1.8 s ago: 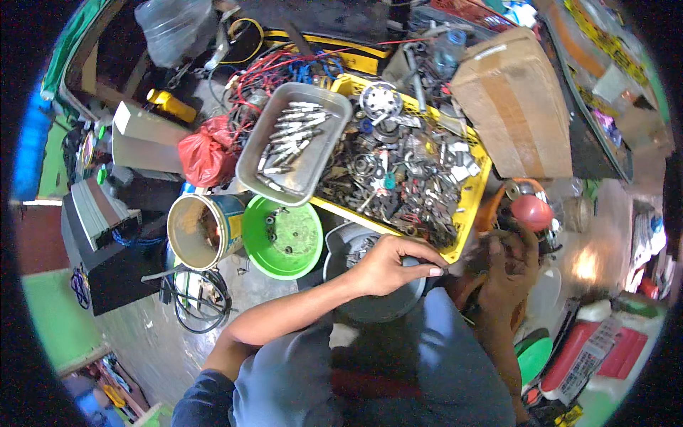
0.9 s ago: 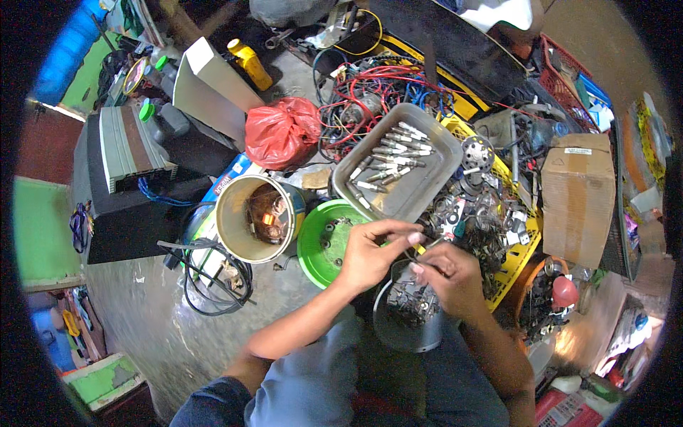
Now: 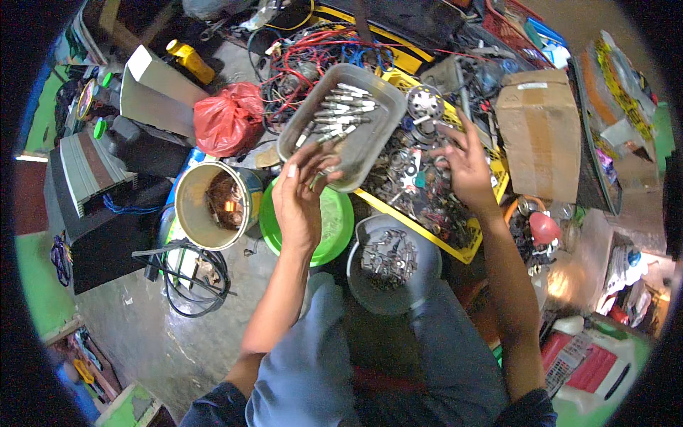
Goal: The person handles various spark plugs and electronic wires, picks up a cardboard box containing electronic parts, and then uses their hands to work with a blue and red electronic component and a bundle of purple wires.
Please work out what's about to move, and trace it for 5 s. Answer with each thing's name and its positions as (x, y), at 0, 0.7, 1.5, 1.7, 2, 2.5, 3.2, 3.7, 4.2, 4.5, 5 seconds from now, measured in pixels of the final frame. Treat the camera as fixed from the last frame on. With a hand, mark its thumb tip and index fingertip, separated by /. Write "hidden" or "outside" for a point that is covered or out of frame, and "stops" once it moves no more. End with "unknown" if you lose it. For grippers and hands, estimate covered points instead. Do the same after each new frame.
white spark plug: hidden hidden hidden hidden hidden hidden hidden (475, 195) (436, 202) (430, 193) (385, 224)
white spark plug: hidden hidden hidden hidden hidden hidden hidden (475, 204) (437, 208) (430, 201) (386, 234)
left hand: (293, 166)/(313, 144) (425, 188)/(423, 181) (410, 197)/(410, 181) (409, 201)/(410, 184) (408, 201)/(411, 184) (408, 201)/(410, 185) (408, 202)/(410, 186) (414, 199)/(415, 186) (427, 205)/(426, 194) (416, 197)/(415, 191) (374, 225)/(376, 222)
right hand: (450, 147)/(461, 113) (453, 204)/(459, 191) (459, 200)/(457, 190) (451, 202)/(455, 191) (447, 201)/(456, 189) (442, 202)/(451, 196) (453, 216)/(453, 208) (476, 195)/(477, 192) (443, 205)/(440, 200) (443, 201)/(438, 193) (398, 221)/(398, 219)

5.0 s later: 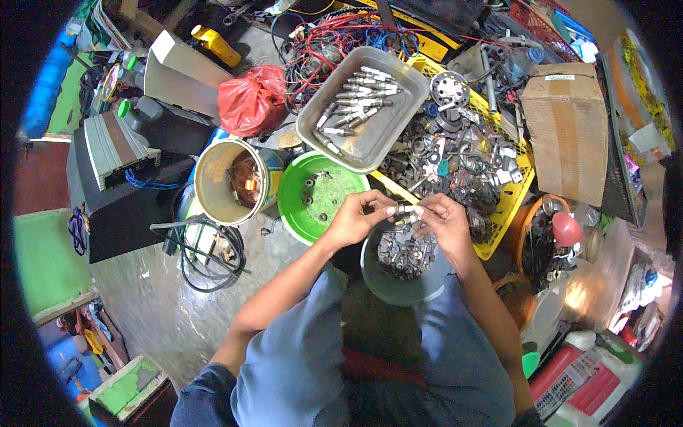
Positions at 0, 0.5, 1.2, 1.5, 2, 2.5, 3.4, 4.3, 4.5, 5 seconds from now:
gray plastic tray of spark plugs: (362, 109) (362, 109) (362, 109) (362, 109) (362, 109) (362, 109) (364, 108) (354, 158) (273, 169) (79, 365)
white spark plug: (404, 210) (373, 196) (338, 112) (340, 113) (340, 113) hidden hidden hidden hidden hidden
white spark plug: (406, 221) (359, 198) (312, 105) (328, 103) (343, 132) (343, 112) (267, 217) stops
left hand: (394, 211)/(396, 208) (359, 204)/(359, 193) (319, 132)/(319, 123) (323, 140)/(323, 132) (360, 165)/(358, 155) (334, 154)/(336, 143) (318, 157)/(316, 141) (296, 204)/(275, 160) (194, 234)/(171, 154) (86, 354)/(49, 297)
right hand: (419, 209)/(419, 207) (392, 199)/(390, 190) (357, 110)/(357, 108) (376, 119)/(373, 113) (386, 139)/(391, 134) (377, 128)/(380, 120) (410, 132)/(417, 115) (438, 153)/(446, 125) (460, 175)/(460, 113) unknown

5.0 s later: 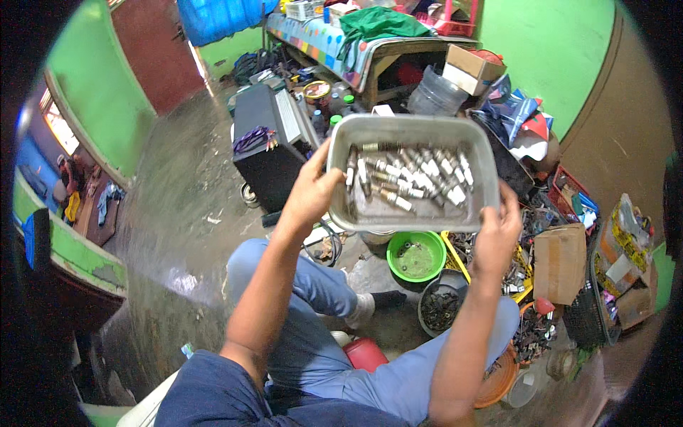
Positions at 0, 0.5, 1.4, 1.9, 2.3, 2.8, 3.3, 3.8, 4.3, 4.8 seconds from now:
gray plastic tray of spark plugs: (413, 174) (350, 260) (356, 275) stops
brown cardboard box: (559, 263) (559, 263) (559, 263) (554, 256) (549, 259) (545, 263) (552, 234) (499, 136) (426, 151) (406, 164)
left hand: (342, 177)/(343, 139) (319, 271)/(307, 257) (342, 250)/(327, 245) (476, 249)/(472, 232) (530, 263)/(529, 246) (564, 246)/(560, 220) (548, 220)/(542, 209) (451, 152)/(447, 138) (358, 185)/(343, 155) (332, 174)/(324, 147)
right hand: (485, 207)/(492, 180) (388, 260)/(395, 254) (394, 270)/(398, 260) (570, 253)/(576, 244) (563, 302)/(567, 303) (564, 294)/(556, 294) (578, 266)/(578, 276) (575, 207)/(566, 193) (506, 187)/(490, 175) (498, 193)/(485, 178)

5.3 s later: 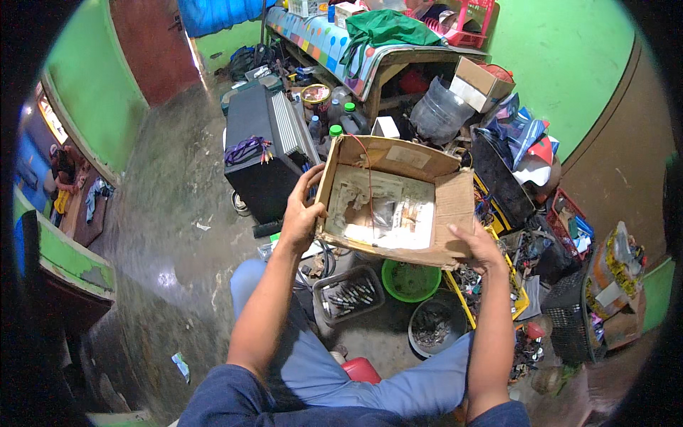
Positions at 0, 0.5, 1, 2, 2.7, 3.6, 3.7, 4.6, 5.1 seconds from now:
brown cardboard box: (392, 203) (381, 210) (414, 201) (380, 205) (370, 196) (313, 209) (307, 211) (309, 258) (308, 253)
thin red and black wire: (369, 181) (346, 195) (357, 203) (292, 186) (263, 215) (208, 249) (204, 250) hidden hidden
left hand: (324, 214)/(325, 167) (325, 177)/(310, 143) (321, 166)/(315, 167) (281, 174)/(281, 186) (263, 170)/(268, 180) (220, 205)/(229, 214) (214, 210)/(223, 218) (261, 272)/(257, 263) (268, 253)/(262, 251)
right hand: (454, 225)/(456, 208) (446, 236)/(451, 216) (477, 234)/(482, 220) (429, 233)/(432, 220) (425, 228)/(429, 214) (367, 230)/(369, 215) (362, 231)/(365, 216) (358, 268)/(361, 246) (353, 263)/(355, 248)

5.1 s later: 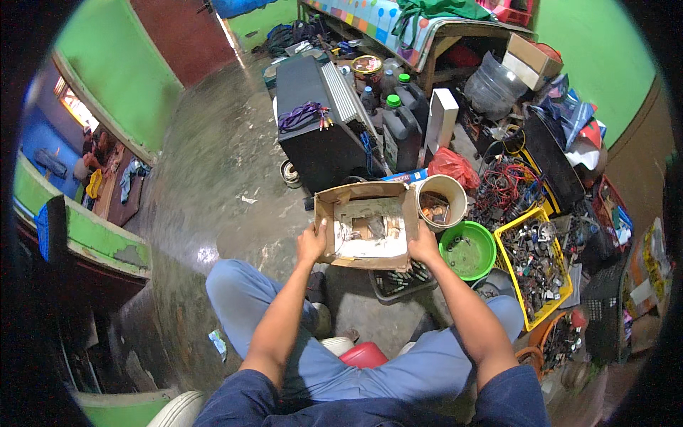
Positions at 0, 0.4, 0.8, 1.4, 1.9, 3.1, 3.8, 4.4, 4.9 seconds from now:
thin red and black wire: hidden (312, 209) (370, 176) (368, 163) (371, 192) (393, 171) (397, 190) (393, 192) (399, 186)
left hand: (323, 226)/(316, 223) (309, 210)/(306, 216) (345, 165)/(346, 178) (328, 151)/(321, 130) (373, 192)/(381, 187) (391, 168)/(395, 169) (394, 184)/(397, 184) (386, 194)/(390, 187) (388, 189)/(390, 183)
right hand: (412, 237)/(414, 222) (420, 238)/(430, 222) (387, 214)/(394, 181) (401, 197)/(398, 188) (389, 180)/(388, 177) (401, 170)/(401, 165) (406, 191)/(403, 171) (404, 188)/(401, 182) (412, 183)/(408, 180)

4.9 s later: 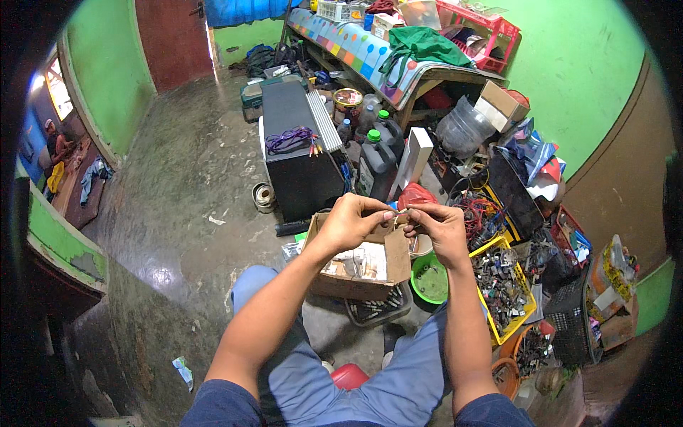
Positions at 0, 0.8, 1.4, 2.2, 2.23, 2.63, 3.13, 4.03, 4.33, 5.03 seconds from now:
thin red and black wire: (399, 215) (390, 218) (394, 200) (386, 212) (386, 212) (382, 219) stops
left hand: (390, 217)/(390, 212) (382, 220)/(381, 213) (375, 201)/(376, 200) (379, 196)/(381, 195) (379, 196)/(382, 195) (384, 201)/(385, 189) (387, 202)/(386, 194) (381, 200)/(380, 197) (384, 201)/(381, 199) (379, 198)/(376, 197)
right hand: (413, 212)/(407, 209) (405, 221)/(404, 213) (406, 215)/(408, 211) (388, 221)/(387, 221) (388, 221)/(387, 221) (381, 228)/(380, 225) (380, 231)/(378, 228) (392, 224)/(379, 223) (386, 229)/(377, 227) (385, 225)/(375, 226)

